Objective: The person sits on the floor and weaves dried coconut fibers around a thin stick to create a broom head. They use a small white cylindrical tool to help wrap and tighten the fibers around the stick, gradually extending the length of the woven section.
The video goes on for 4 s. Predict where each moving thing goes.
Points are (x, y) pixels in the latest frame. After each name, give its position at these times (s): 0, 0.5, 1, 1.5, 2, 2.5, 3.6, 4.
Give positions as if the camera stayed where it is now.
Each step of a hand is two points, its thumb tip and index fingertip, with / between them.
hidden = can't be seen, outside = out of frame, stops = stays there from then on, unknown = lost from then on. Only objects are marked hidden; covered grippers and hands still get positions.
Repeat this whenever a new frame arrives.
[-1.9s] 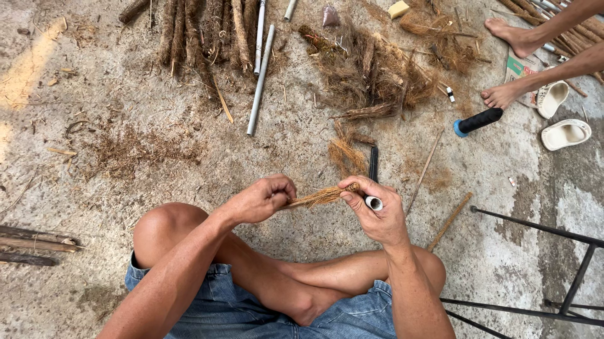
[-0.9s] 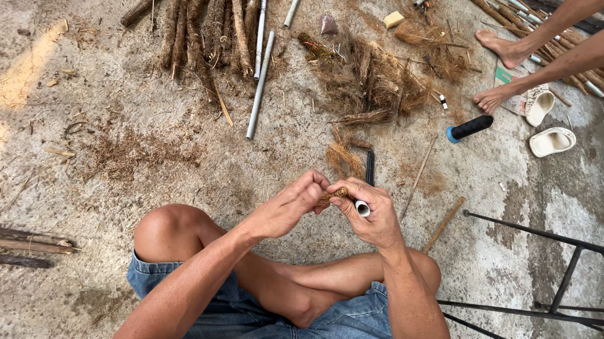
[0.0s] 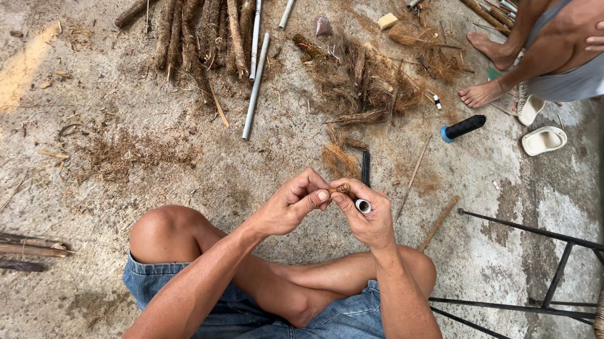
thin stick wrapped with coconut fiber: (336, 190) (322, 199) (331, 183) (310, 182) (246, 182) (253, 189) (240, 196) (255, 201)
short white tube tool: (362, 205) (362, 209) (375, 212) (353, 247) (346, 256) (381, 213) (334, 265) (383, 222)
left hand: (325, 195)/(325, 197) (331, 208)/(327, 199) (325, 187)/(326, 189) (328, 183)/(325, 184) (313, 198)/(318, 195) (316, 225)/(324, 225) (312, 210)/(316, 206) (326, 238)/(321, 234)
right hand: (333, 196)/(333, 183) (332, 199)/(332, 187) (348, 195)/(355, 184) (335, 213)/(348, 233) (332, 228)/(345, 240) (350, 209)/(371, 216) (326, 239)/(338, 250) (348, 217)/(372, 225)

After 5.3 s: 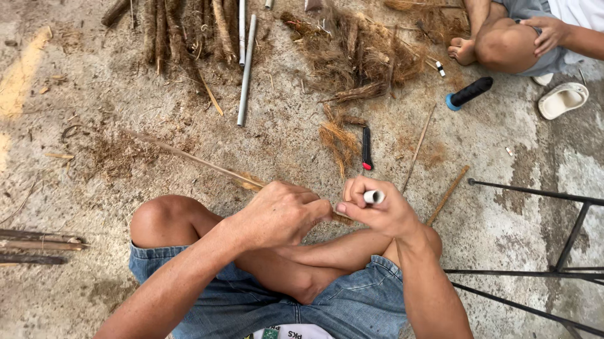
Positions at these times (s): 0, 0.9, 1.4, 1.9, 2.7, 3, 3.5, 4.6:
thin stick wrapped with coconut fiber: (249, 181) (325, 170) (301, 172) (305, 173) (322, 170) (322, 167) (328, 165) (346, 164)
short white tube tool: (373, 197) (359, 186) (344, 175) (347, 181) (359, 189) (355, 186) (355, 179) (381, 177)
left hand: (315, 222)/(320, 215) (320, 176)/(316, 179) (302, 147)/(312, 165) (297, 157)/(305, 173) (309, 171)/(311, 173) (312, 170)/(314, 171) (319, 173)/(314, 172) (331, 164)/(333, 134)
right hand: (341, 211)/(362, 209) (329, 177)/(330, 164) (310, 168)/(310, 159) (312, 174)/(311, 163) (328, 179)/(344, 183) (329, 178)/(342, 181) (329, 176)/(336, 165) (351, 167)/(351, 155)

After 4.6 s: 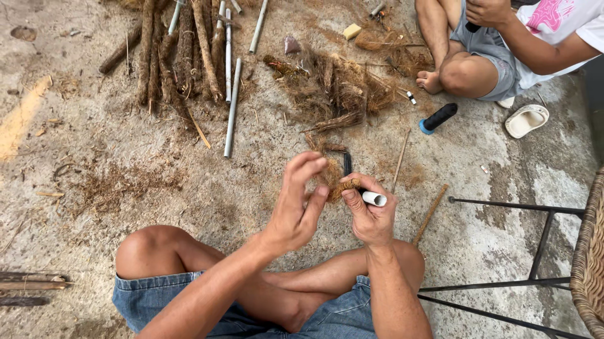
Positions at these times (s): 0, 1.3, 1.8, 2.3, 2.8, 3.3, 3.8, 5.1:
thin stick wrapped with coconut fiber: (340, 188) (340, 191) (342, 190) (341, 185) (306, 177) (254, 179) (261, 187) (252, 216)
short white tube tool: (374, 199) (370, 203) (372, 203) (373, 201) (367, 222) (333, 241) (376, 204) (377, 216)
left hand: (323, 188)/(322, 160) (338, 206)/(344, 187) (337, 203)/(336, 198) (336, 197)/(338, 194) (325, 179)/(323, 169) (320, 186)/(316, 175) (318, 216)/(330, 202) (335, 226)/(339, 210)
right hand: (344, 190)/(344, 179) (343, 197)/(343, 184) (347, 196)/(344, 184) (354, 197)/(356, 200) (341, 207)/(348, 220) (328, 225)/(335, 230) (346, 199)/(366, 207) (348, 211)/(351, 200)

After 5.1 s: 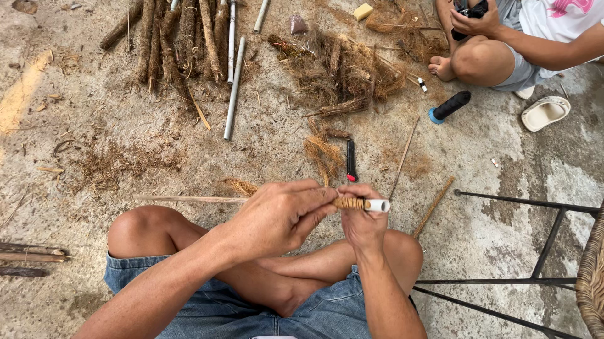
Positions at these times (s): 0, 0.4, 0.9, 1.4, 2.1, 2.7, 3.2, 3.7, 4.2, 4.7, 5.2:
thin stick wrapped with coconut fiber: (245, 198) (232, 197) (238, 202) (244, 195) (250, 175) (257, 178) (245, 174) (259, 176) (256, 189) (257, 191) (268, 189)
short white tube tool: (377, 205) (372, 249) (381, 227) (370, 198) (332, 220) (349, 186) (307, 218) (352, 155) (347, 207) (311, 229) (356, 171)
left hand: (330, 212)/(335, 197) (314, 217)/(322, 202) (313, 232)/(322, 214) (316, 225)/(326, 203) (309, 189)/(316, 176) (312, 184)/(318, 171) (301, 167)/(303, 161) (310, 194)/(316, 182) (305, 178)/(303, 172) (305, 186)/(303, 183) (318, 205)/(318, 200)
right hand: (346, 199)/(350, 188) (339, 215)/(351, 205) (342, 197)/(356, 190) (336, 190)/(338, 185) (330, 205)/(329, 201) (333, 190)/(336, 203) (297, 208)/(303, 210) (330, 154)/(346, 154) (328, 202)/(336, 215) (307, 213)/(313, 216) (334, 182)/(352, 179)

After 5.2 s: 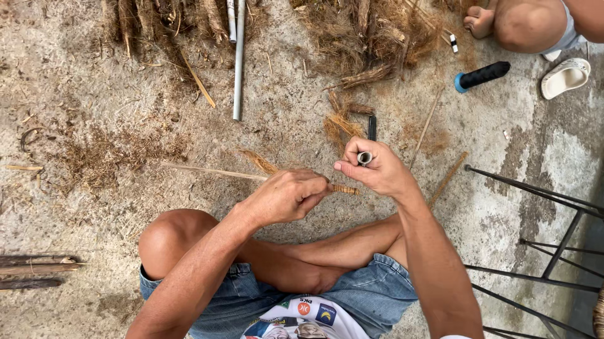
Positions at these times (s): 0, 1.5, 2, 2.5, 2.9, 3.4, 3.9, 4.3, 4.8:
thin stick wrapped with coconut fiber: (264, 175) (259, 180) (251, 180) (262, 180) (309, 172) (305, 164) (317, 153) (321, 148) (306, 158)
short white tube tool: (364, 158) (361, 163) (319, 212) (351, 173) (355, 178) (350, 176) (356, 168) stops
left hand: (322, 197)/(323, 193) (317, 190)/(317, 186) (308, 175)/(305, 175) (315, 204)/(317, 204) (322, 177)/(317, 176) (314, 166)/(309, 162) (308, 150)/(317, 149) (309, 155)/(316, 154) (295, 141)/(305, 142)
right hand: (338, 167)/(359, 167) (334, 167)/(350, 172) (306, 197)/(318, 205) (329, 187)/(346, 183) (335, 176)/(336, 177) (325, 164)/(324, 158) (323, 158)/(324, 156) (319, 153)/(322, 152) (319, 150)/(320, 149)

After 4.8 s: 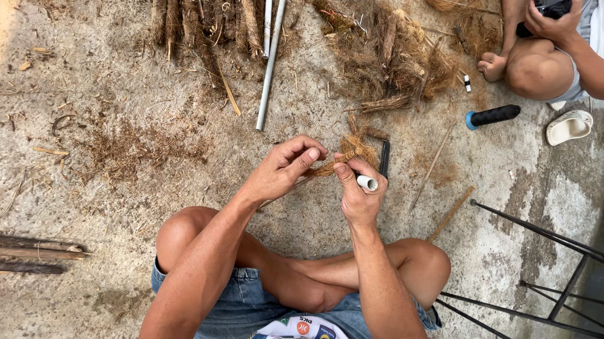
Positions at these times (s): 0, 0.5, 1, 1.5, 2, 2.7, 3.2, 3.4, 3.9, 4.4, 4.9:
thin stick wrapped with coconut fiber: (323, 170) (330, 168) (344, 159) (345, 160) (349, 169) (348, 172) (344, 171) (345, 177) (284, 202) (353, 215) (356, 203)
short white tube tool: (367, 183) (367, 183) (367, 186) (368, 186) (382, 195) (377, 199) (373, 205) (349, 222) (327, 240) (372, 185) (381, 187)
left hand: (316, 154)/(324, 155) (323, 170)/(329, 163) (329, 166)/(338, 164) (333, 169)/(339, 169) (340, 177)/(348, 176) (346, 185)/(344, 185) (342, 183)/(330, 183) (344, 187)/(333, 184) (334, 222)/(339, 220) (353, 226)/(344, 221) (349, 208)/(343, 209)
right hand: (336, 164)/(337, 164) (339, 165)/(341, 164) (339, 169)/(340, 164) (341, 167)/(342, 166) (365, 185)/(361, 195) (356, 190)/(355, 199) (352, 193)/(357, 205) (336, 206)/(351, 216) (334, 226)/(329, 214) (354, 200)/(369, 194) (353, 187)/(365, 189)

